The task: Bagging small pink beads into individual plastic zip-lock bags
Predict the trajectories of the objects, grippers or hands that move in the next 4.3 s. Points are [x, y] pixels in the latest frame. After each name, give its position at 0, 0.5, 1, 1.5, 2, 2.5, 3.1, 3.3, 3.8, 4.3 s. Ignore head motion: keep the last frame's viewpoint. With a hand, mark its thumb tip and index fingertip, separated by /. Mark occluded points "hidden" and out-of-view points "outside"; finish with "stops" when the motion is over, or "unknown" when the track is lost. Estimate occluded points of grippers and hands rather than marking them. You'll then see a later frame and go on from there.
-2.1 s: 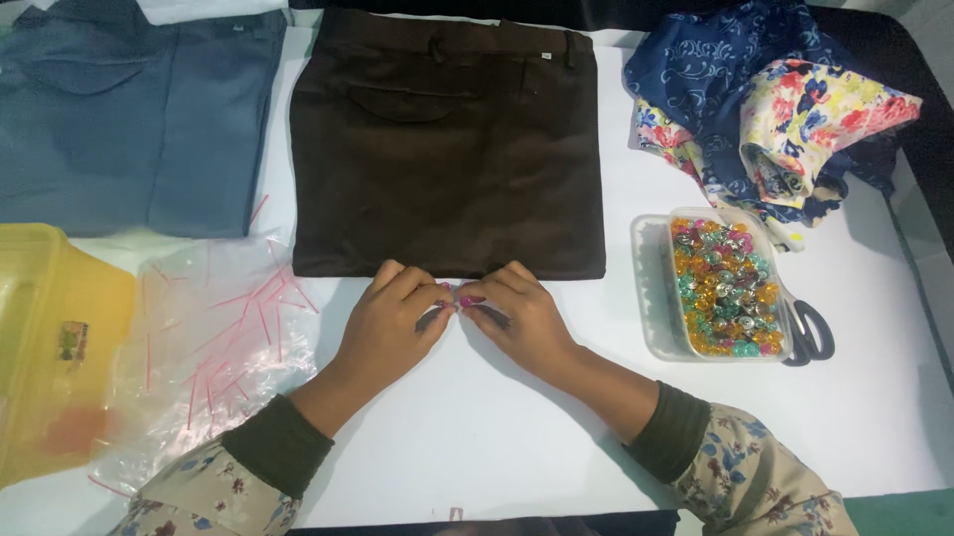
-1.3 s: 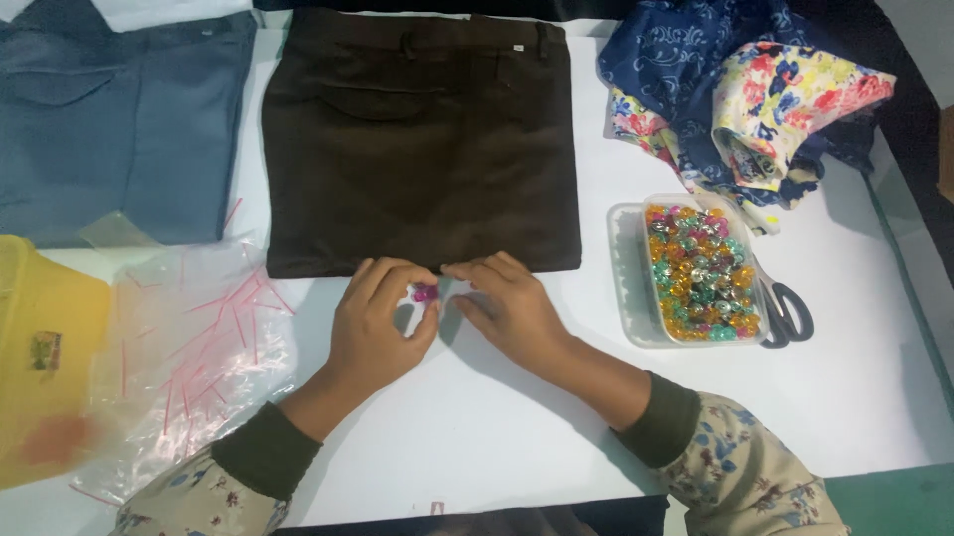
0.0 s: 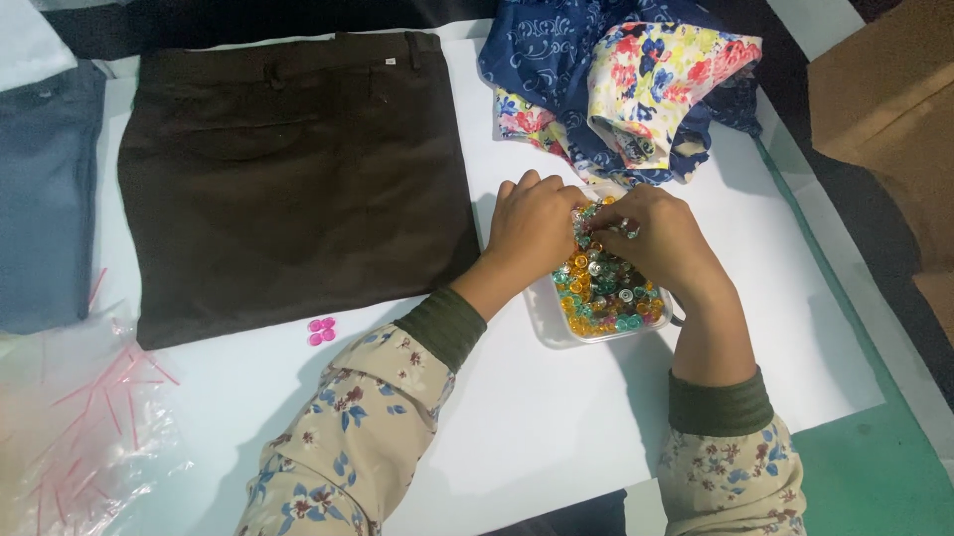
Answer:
small pink bead: hidden hidden [582, 225] [566, 212] [572, 224] [572, 226] [576, 226] [577, 227] [565, 219] [298, 350]
left hand: [565, 217]/[579, 206] [579, 228]/[575, 230] [580, 231]/[579, 224] [568, 217]/[566, 211] [570, 233]/[574, 220] [571, 236]/[574, 220] [576, 233]/[576, 220] [576, 234]/[576, 219] [568, 227]/[567, 210] [290, 358]/[288, 354]
right hand: [598, 236]/[591, 218] [611, 222]/[599, 205] [611, 217]/[597, 197] [602, 208]/[603, 195] [600, 225]/[593, 210] [601, 225]/[593, 212] [597, 227]/[589, 213] [602, 230]/[592, 218] [596, 194]/[605, 184] [365, 364]/[367, 357]

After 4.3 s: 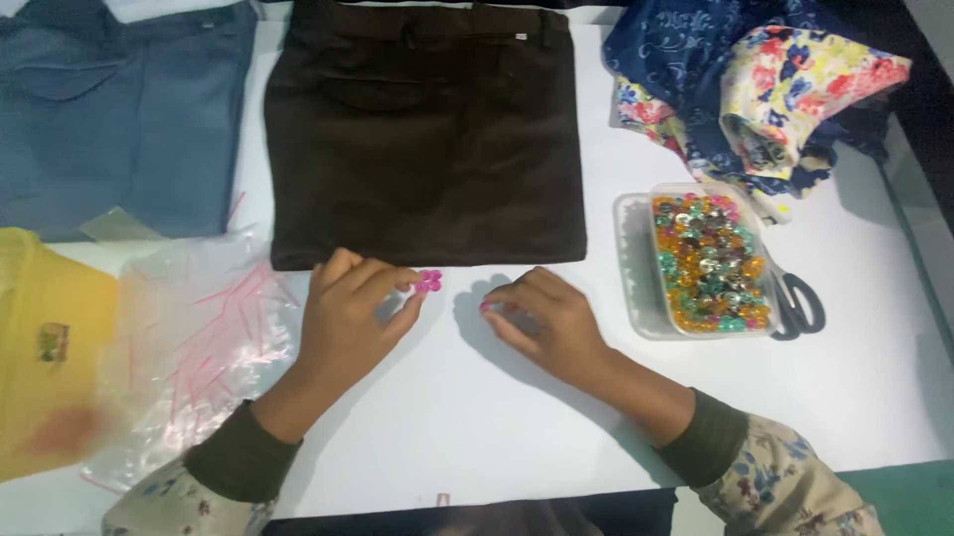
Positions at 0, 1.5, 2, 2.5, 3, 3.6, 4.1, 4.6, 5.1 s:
small pink bead: [486, 305] hidden [434, 296] stops
small pink bead: hidden hidden hidden hidden hidden hidden [511, 280] [420, 315] [417, 313]
small pink bead: hidden hidden hidden hidden hidden hidden [532, 279] [442, 315] [445, 309]
left hand: [414, 293]/[416, 287] [488, 309]/[483, 308] [666, 239]/[666, 231] [665, 231]/[666, 232] [671, 233]/[675, 224] [692, 218]/[693, 217] [506, 280]/[514, 278] [413, 328]/[405, 315] [409, 328]/[399, 313]
right hand: [486, 309]/[489, 302] [506, 293]/[511, 280] [735, 207]/[739, 188] [745, 227]/[738, 210] [745, 227]/[737, 216] [753, 200]/[758, 194] [529, 290]/[536, 274] [446, 324]/[443, 314] [447, 316]/[446, 306]

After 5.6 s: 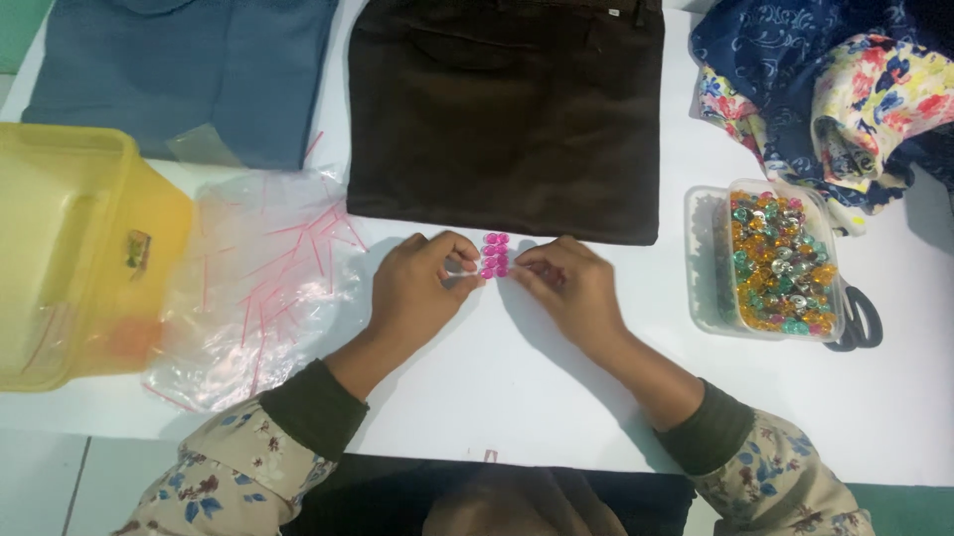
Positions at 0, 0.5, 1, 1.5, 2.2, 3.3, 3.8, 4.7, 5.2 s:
small clear zip-lock bag: hidden hidden [224, 349] [212, 340] [449, 227] [444, 248] [442, 238] [436, 216] [457, 235]
small pink bead: [487, 274] [487, 272] [487, 271] [487, 271] [487, 271] [487, 271] [487, 271] [488, 271] [471, 230]
left hand: [475, 284]/[472, 261] [264, 310]/[252, 286] [207, 350]/[193, 329] [178, 324]/[179, 322] [445, 206]/[446, 203] [464, 250]/[444, 203] [465, 244]/[439, 189] [460, 235]/[431, 176] [476, 256]/[456, 193]
right hand: [515, 270]/[518, 264] [397, 283]/[387, 273] [261, 335]/[230, 316] [236, 301]/[218, 291] [462, 220]/[464, 179] [477, 238]/[471, 234] [465, 231]/[461, 210] [488, 274]/[486, 267] [477, 228]/[474, 202]

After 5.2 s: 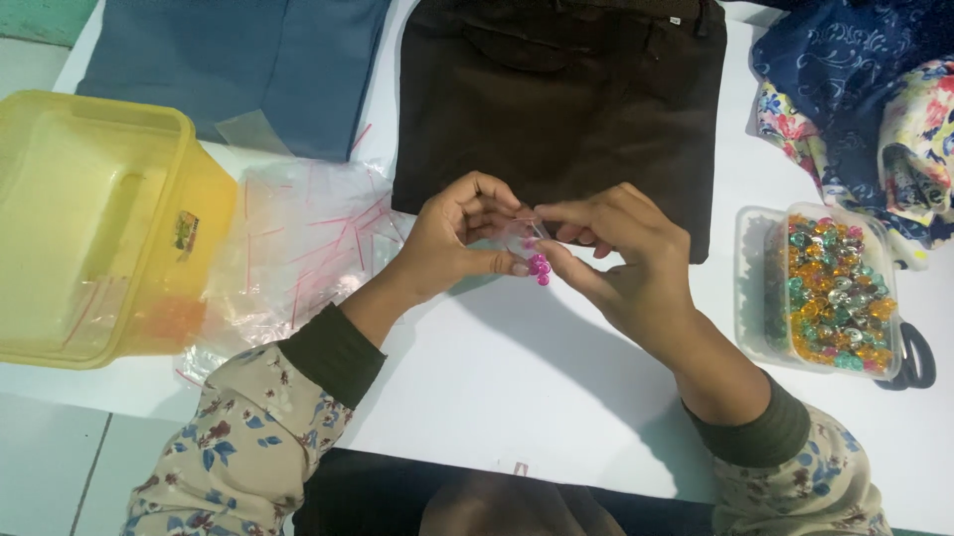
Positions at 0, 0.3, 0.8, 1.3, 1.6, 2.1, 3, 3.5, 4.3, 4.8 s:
small clear zip-lock bag: [513, 247] [494, 225] [496, 228] [515, 254] [498, 229] [499, 233] [493, 226] [496, 228] stops
small pink bead: [543, 280] [543, 280] [544, 281] [532, 241] hidden hidden hidden hidden hidden hidden
left hand: [531, 270]/[515, 204] [517, 239]/[491, 177] [519, 242]/[495, 183] [538, 279]/[525, 206] [518, 241]/[497, 181] [518, 245]/[498, 184] [511, 228]/[490, 173] [515, 232]/[496, 176] stops
right hand: [539, 243]/[540, 217] [557, 270]/[552, 260] [550, 287]/[554, 285] [541, 247]/[546, 222] [556, 248]/[552, 234] [534, 274]/[538, 265] [545, 263]/[549, 253] [548, 273]/[552, 272] [558, 232]/[553, 211] [545, 263]/[542, 251]

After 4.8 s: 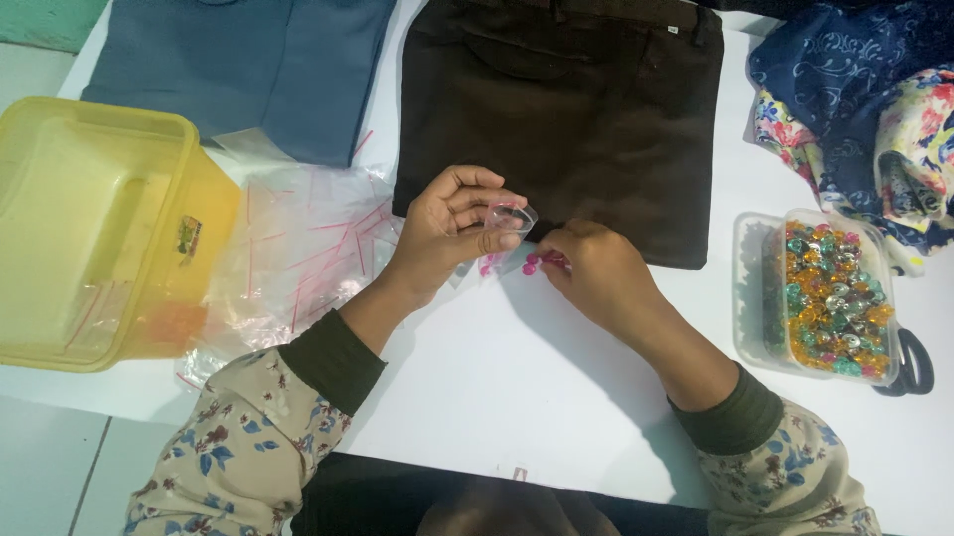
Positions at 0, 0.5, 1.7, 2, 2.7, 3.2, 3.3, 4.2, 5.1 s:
small clear zip-lock bag: [501, 237] [510, 244] [510, 245] [511, 244] [503, 238] [513, 252] [515, 255] [504, 240] [508, 252]
small pink bead: [549, 253] [549, 253] [565, 218] hidden hidden hidden hidden hidden hidden
small pink bead: [529, 270] [529, 270] [529, 270] [529, 270] [530, 275] [557, 239] [542, 236] hidden hidden
small pink bead: [549, 258] [572, 216] hidden hidden hidden hidden hidden hidden hidden
left hand: [521, 239]/[499, 183] [526, 251]/[509, 188] [527, 258]/[512, 190] [527, 253]/[513, 188] [523, 241]/[504, 177] [532, 259]/[520, 193] [535, 267]/[526, 199] [520, 234]/[504, 180] [520, 230]/[525, 192]
right hand: [546, 267]/[543, 255] [561, 221]/[567, 209] [555, 225]/[556, 209] [554, 225]/[558, 205] [535, 280]/[531, 270] [550, 237]/[563, 226] [543, 244]/[551, 229] [537, 272]/[533, 259] [532, 240]/[532, 222]

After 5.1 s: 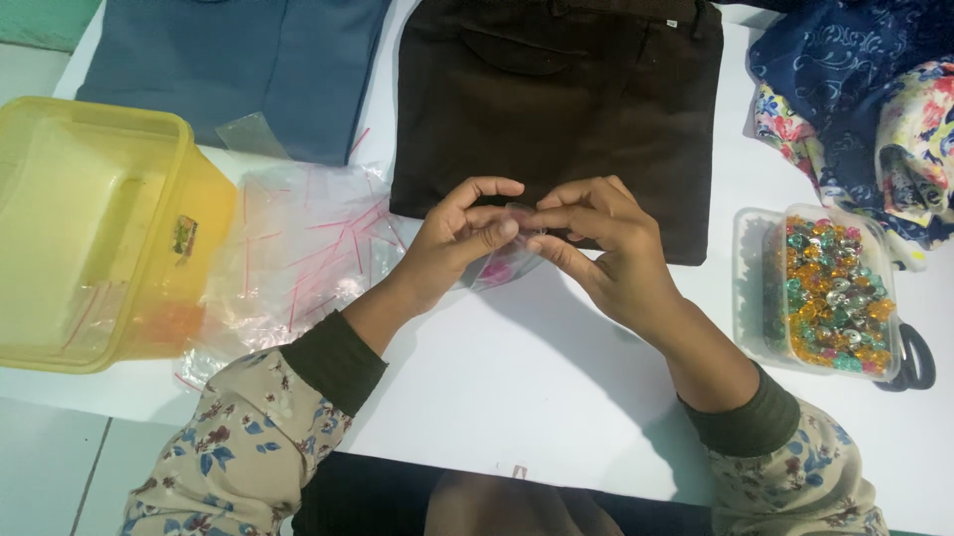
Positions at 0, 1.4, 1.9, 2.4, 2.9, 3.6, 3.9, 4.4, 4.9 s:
small clear zip-lock bag: [505, 249] [283, 330] outside [66, 314] [106, 322] [53, 341] hidden hidden hidden
left hand: [517, 226]/[522, 188] [294, 290]/[299, 285] outside [5, 331]/[43, 292] [45, 317]/[48, 303] [354, 283]/[364, 274] [620, 278]/[631, 278] [860, 242]/[868, 238] [848, 215]/[842, 215]
right hand: [529, 237]/[528, 218] [319, 291]/[300, 241] outside [96, 303]/[44, 270] [120, 315]/[125, 306] [414, 277]/[407, 264] [688, 268]/[683, 251] [932, 252]/[934, 223] [898, 234]/[906, 228]

